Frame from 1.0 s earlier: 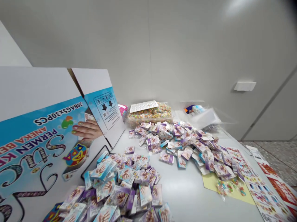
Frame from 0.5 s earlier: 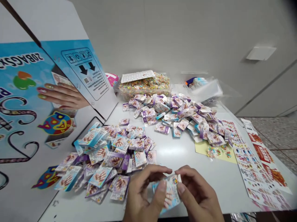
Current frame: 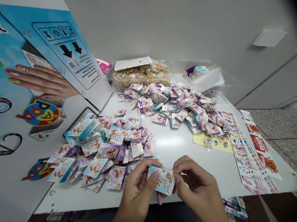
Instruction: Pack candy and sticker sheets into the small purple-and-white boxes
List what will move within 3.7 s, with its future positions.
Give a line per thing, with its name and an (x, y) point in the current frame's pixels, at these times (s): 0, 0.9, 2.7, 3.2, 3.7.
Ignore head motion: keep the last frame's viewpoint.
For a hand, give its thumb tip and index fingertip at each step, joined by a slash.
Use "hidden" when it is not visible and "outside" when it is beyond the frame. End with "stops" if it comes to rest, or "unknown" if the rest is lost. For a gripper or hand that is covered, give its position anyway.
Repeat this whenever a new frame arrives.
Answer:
small blue-and-white box: (161, 180) (156, 174) (108, 147) stops
nail sticker sheet: hidden hidden hidden (248, 133) (238, 141)
right hand: (175, 173)/(174, 177) (169, 172)/(165, 167) (234, 185)/(229, 180) (242, 136)/(239, 125) (234, 138)/(229, 133)

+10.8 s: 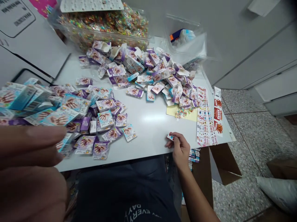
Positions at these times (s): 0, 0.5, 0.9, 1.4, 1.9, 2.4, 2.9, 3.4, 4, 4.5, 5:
small purple-and-white box: hidden hidden hidden hidden (162, 133) (159, 138) (160, 137) (156, 136) (151, 136) (154, 139) (158, 143)
nail sticker sheet: (171, 138) (178, 134) (205, 125) (195, 114) (188, 119) (184, 119) (184, 122) (183, 127) (163, 134) (174, 129) (159, 137)
small clear candy packet: hidden hidden hidden hidden (180, 119) (177, 123) (175, 127) (175, 128) (159, 139) (164, 130) (163, 135)
right hand: (175, 136)/(170, 134) (182, 136)/(179, 132) (208, 126)/(204, 123) (196, 115)/(192, 114) (182, 118)/(183, 118) (180, 117)/(182, 117) unknown

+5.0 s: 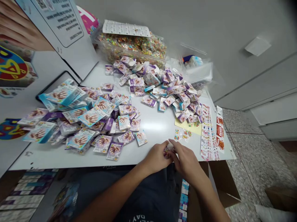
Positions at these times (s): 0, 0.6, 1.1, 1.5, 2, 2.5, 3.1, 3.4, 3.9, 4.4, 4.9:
small purple-and-white box: (168, 151) (167, 153) (167, 153) (163, 154) (162, 147) (162, 155) (163, 156) (163, 156) (149, 142) (131, 123) hidden
small clear candy packet: (175, 144) (173, 150) (172, 151) hidden hidden hidden hidden hidden hidden hidden hidden
left hand: (172, 156)/(171, 152) (174, 158)/(173, 148) (170, 146)/(166, 157) (162, 141)/(165, 151) (161, 146)/(162, 140) (164, 144)/(165, 137) (160, 140)/(169, 140) (161, 140)/(169, 145) (162, 141)/(170, 145) (132, 134)/(131, 125) (105, 115)/(101, 107)
right hand: (172, 151)/(168, 142) (172, 149)/(169, 141) (174, 149)/(177, 141) (166, 151)/(163, 150) (167, 149)/(166, 141) (166, 152)/(164, 148) (167, 152)/(166, 154) (165, 157)/(162, 153) (165, 156)/(161, 153) (190, 147)/(189, 145) (218, 147)/(216, 144)

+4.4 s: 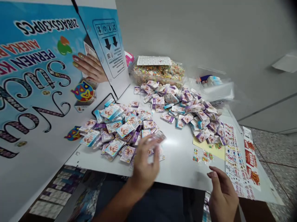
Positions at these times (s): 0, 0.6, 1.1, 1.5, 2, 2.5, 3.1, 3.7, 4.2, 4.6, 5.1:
small purple-and-white box: hidden hidden hidden hidden hidden hidden (209, 136) (209, 138) (209, 139) (213, 164) (193, 175)
nail sticker sheet: hidden (235, 159) (235, 159) (231, 162) (205, 184) (185, 177) (216, 175) (213, 158) (226, 171) (234, 167) (211, 171)
small clear candy packet: (207, 157) (207, 157) (207, 157) (207, 157) (207, 157) (207, 157) (207, 157) (212, 162) (217, 166) (226, 167) (205, 174)
left hand: (156, 149)/(157, 141) (136, 129)/(134, 122) unknown
right hand: (214, 172)/(212, 169) (251, 179)/(248, 175) (232, 157)/(234, 143) (233, 150)/(233, 148) (229, 184)/(220, 172) (192, 188)/(192, 177) (216, 181)/(208, 172) (213, 164)/(209, 161) (225, 167)/(226, 164) (238, 167)/(238, 165) (208, 172)/(205, 169)

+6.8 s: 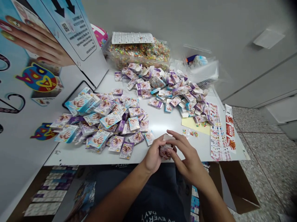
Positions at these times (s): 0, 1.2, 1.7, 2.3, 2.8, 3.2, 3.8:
small purple-and-white box: (166, 149) (167, 147) (163, 145) (163, 148) (159, 148) (160, 152) (166, 155)
left hand: (166, 139)/(170, 141) (167, 137)/(166, 137) (172, 151)/(169, 135) (172, 159)/(169, 144) (170, 156)/(166, 138) (169, 157)/(171, 143) (172, 159)/(172, 145)
right hand: (170, 150)/(166, 141) (168, 138)/(169, 140) (173, 140)/(176, 149) (172, 143)/(174, 157) (167, 145)/(173, 157) (165, 153)/(173, 163) (170, 155)/(180, 167)

